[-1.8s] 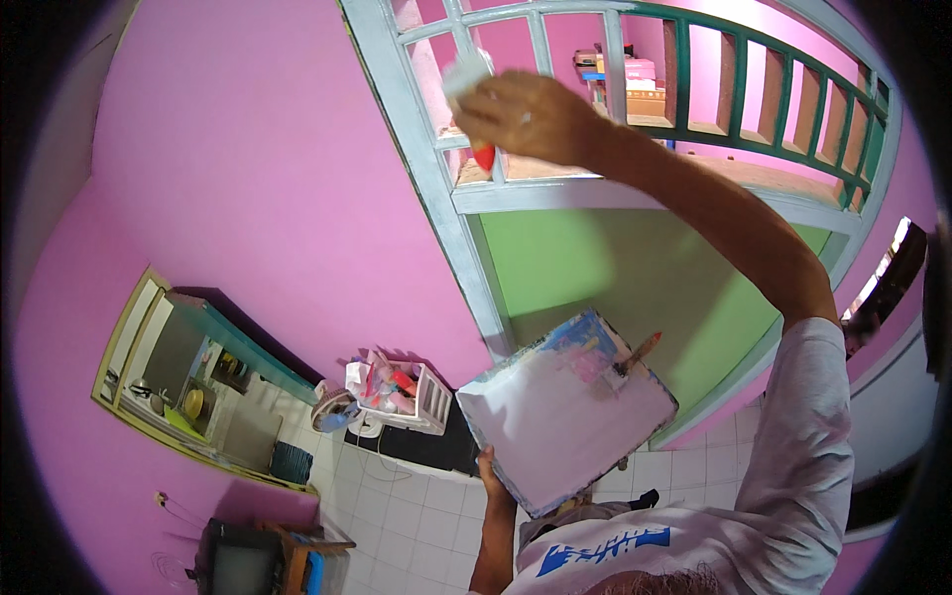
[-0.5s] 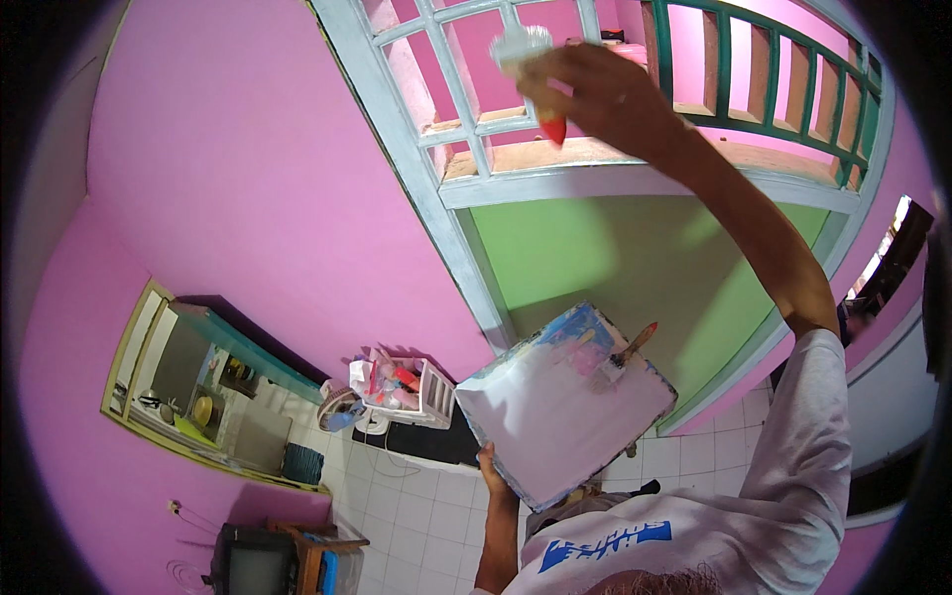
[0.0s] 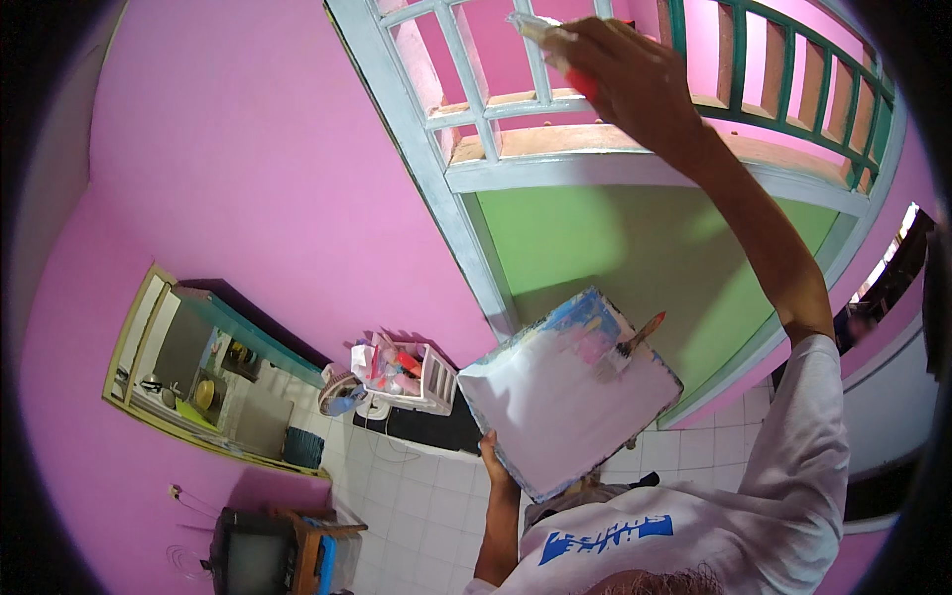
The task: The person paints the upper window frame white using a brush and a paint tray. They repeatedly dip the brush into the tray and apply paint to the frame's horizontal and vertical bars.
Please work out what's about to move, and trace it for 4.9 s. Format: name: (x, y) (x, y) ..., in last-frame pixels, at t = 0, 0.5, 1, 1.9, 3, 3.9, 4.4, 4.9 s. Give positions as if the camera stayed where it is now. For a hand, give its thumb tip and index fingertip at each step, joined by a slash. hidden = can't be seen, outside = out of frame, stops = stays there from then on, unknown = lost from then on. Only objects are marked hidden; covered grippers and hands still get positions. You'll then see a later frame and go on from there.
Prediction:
wide paintbrush with red-tipped handle: (559, 57) (472, 108) (521, 151) (685, 75) (665, 113) (697, 130) (671, 288) (636, 347)
rectangular paint tray: (568, 394) (570, 394) (568, 396) (573, 394) (573, 395) (574, 393) (581, 396) (591, 390)
small paintbrush with dark bristles: (637, 341) (635, 338) (635, 342) (642, 342) (642, 341) (645, 338) (656, 337) (675, 331)
left hand: (490, 433)/(506, 419) (491, 433)/(508, 420) (488, 436)/(503, 424) (490, 431)/(502, 416) (490, 433)/(504, 419) (492, 431)/(506, 417) (497, 428)/(513, 416) (514, 416)/(530, 406)
right hand: (562, 58)/(547, 39) (475, 122)/(477, 104) (516, 165)/(517, 149) (681, 80)/(688, 71) (654, 113)/(663, 103) (692, 130)/(703, 116) (685, 282)/(684, 275) (624, 351)/(622, 349)

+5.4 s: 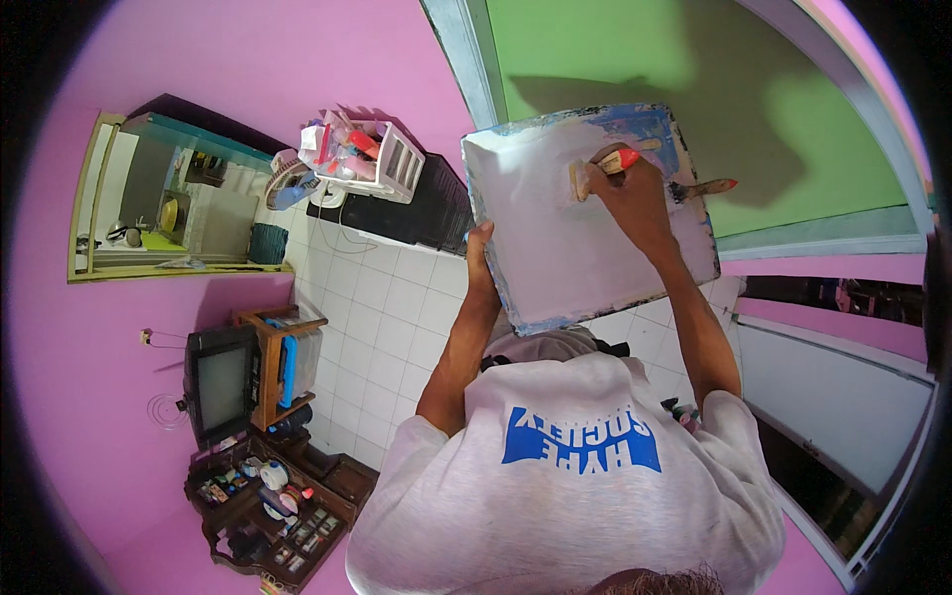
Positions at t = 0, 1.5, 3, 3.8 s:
wide paintbrush with red-tipped handle: (599, 171) (618, 193) hidden hidden
rectangular paint tray: (589, 217) (583, 222) (561, 214) (553, 212)
small paintbrush with dark bristles: (699, 189) (694, 200) (650, 188) (645, 183)
left hand: (486, 223)/(515, 213) (464, 230)/(493, 219) (445, 235)/(460, 223) (437, 238)/(452, 221)
right hand: (588, 170)/(598, 168) (635, 176)/(616, 181) unknown

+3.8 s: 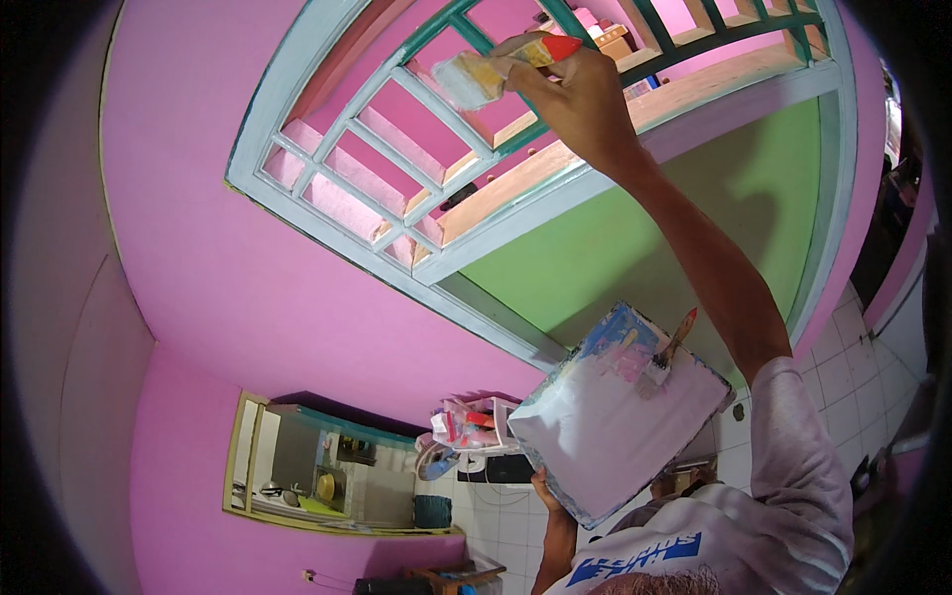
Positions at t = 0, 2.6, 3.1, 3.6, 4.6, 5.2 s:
wide paintbrush with red-tipped handle: (503, 68) (528, 105) (482, 71) (463, 75) (481, 71) (470, 65)
right hand: (506, 74)/(519, 78) (522, 103)/(523, 96) (481, 82)/(477, 63) (471, 81)/(460, 66) (477, 78)/(469, 65) (476, 72)/(469, 55)

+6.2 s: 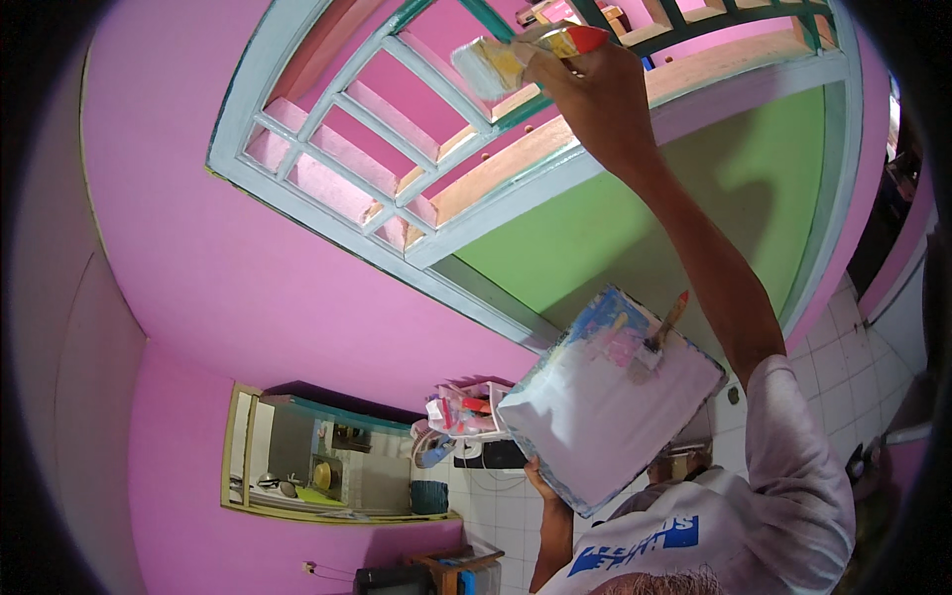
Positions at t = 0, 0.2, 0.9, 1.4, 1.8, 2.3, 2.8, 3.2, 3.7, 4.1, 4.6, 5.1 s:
wide paintbrush with red-tipped handle: (522, 57) (500, 66) (519, 55) (500, 57) (471, 49) (461, 30) (478, 28) (472, 40) (420, 12) (343, 6) (375, 11) (356, 18)
left hand: (533, 460)/(541, 443) (531, 460)/(541, 442) (532, 459)/(543, 442) (533, 460)/(544, 441) (532, 455)/(545, 437) (530, 455)/(543, 437) (532, 453)/(546, 436) (532, 452)/(548, 433) (532, 452)/(548, 433) (533, 450)/(548, 431) stops
right hand: (520, 57)/(532, 70) (505, 63)/(522, 77) (508, 54)/(526, 63) (499, 60)/(503, 55) (470, 61)/(467, 48) (488, 36)/(475, 12) (488, 40)/(475, 16) (487, 52)/(479, 33) (423, 10)/outside outside outside (323, 10)/outside

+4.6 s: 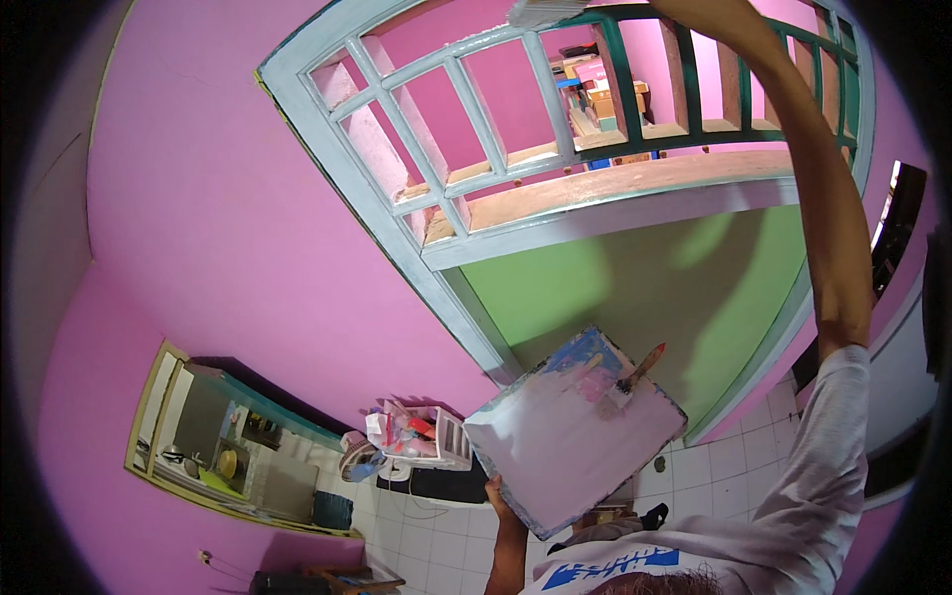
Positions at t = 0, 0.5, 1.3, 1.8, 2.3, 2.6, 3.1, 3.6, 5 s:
wide paintbrush with red-tipped handle: (558, 9) (556, 5) (588, 12) (570, 18) (693, 56) (630, 84) (647, 77) (578, 83) (577, 11)
right hand: outside outside outside (603, 4)/outside (706, 65)/(714, 48) (650, 88)/(664, 75) (656, 77)/(677, 75) (590, 83)/(609, 81) outside

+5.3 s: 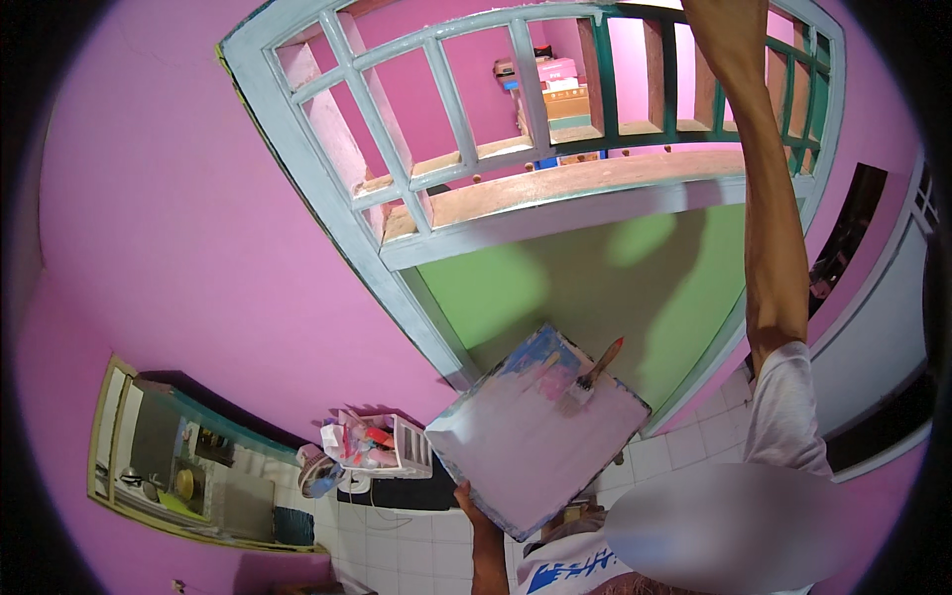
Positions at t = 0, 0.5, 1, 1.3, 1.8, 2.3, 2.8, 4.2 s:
wide paintbrush with red-tipped handle: (610, 4) (669, 2) (665, 56) (618, 83) (597, 57) (566, 65) (566, 64) (604, 51)
small paintbrush with dark bristles: (598, 366) (602, 365) (605, 368) (608, 373) (617, 377) stops
left hand: (464, 484)/(478, 467) (467, 481)/(482, 463) (469, 479)/(485, 460) (472, 477)/(490, 461) (482, 471)/(501, 457) stops
right hand: outside outside (663, 54)/(666, 41) (647, 102)/(625, 80) (634, 63)/(595, 61) (573, 69)/(572, 65) (579, 68)/(580, 66) (612, 57)/(607, 35)

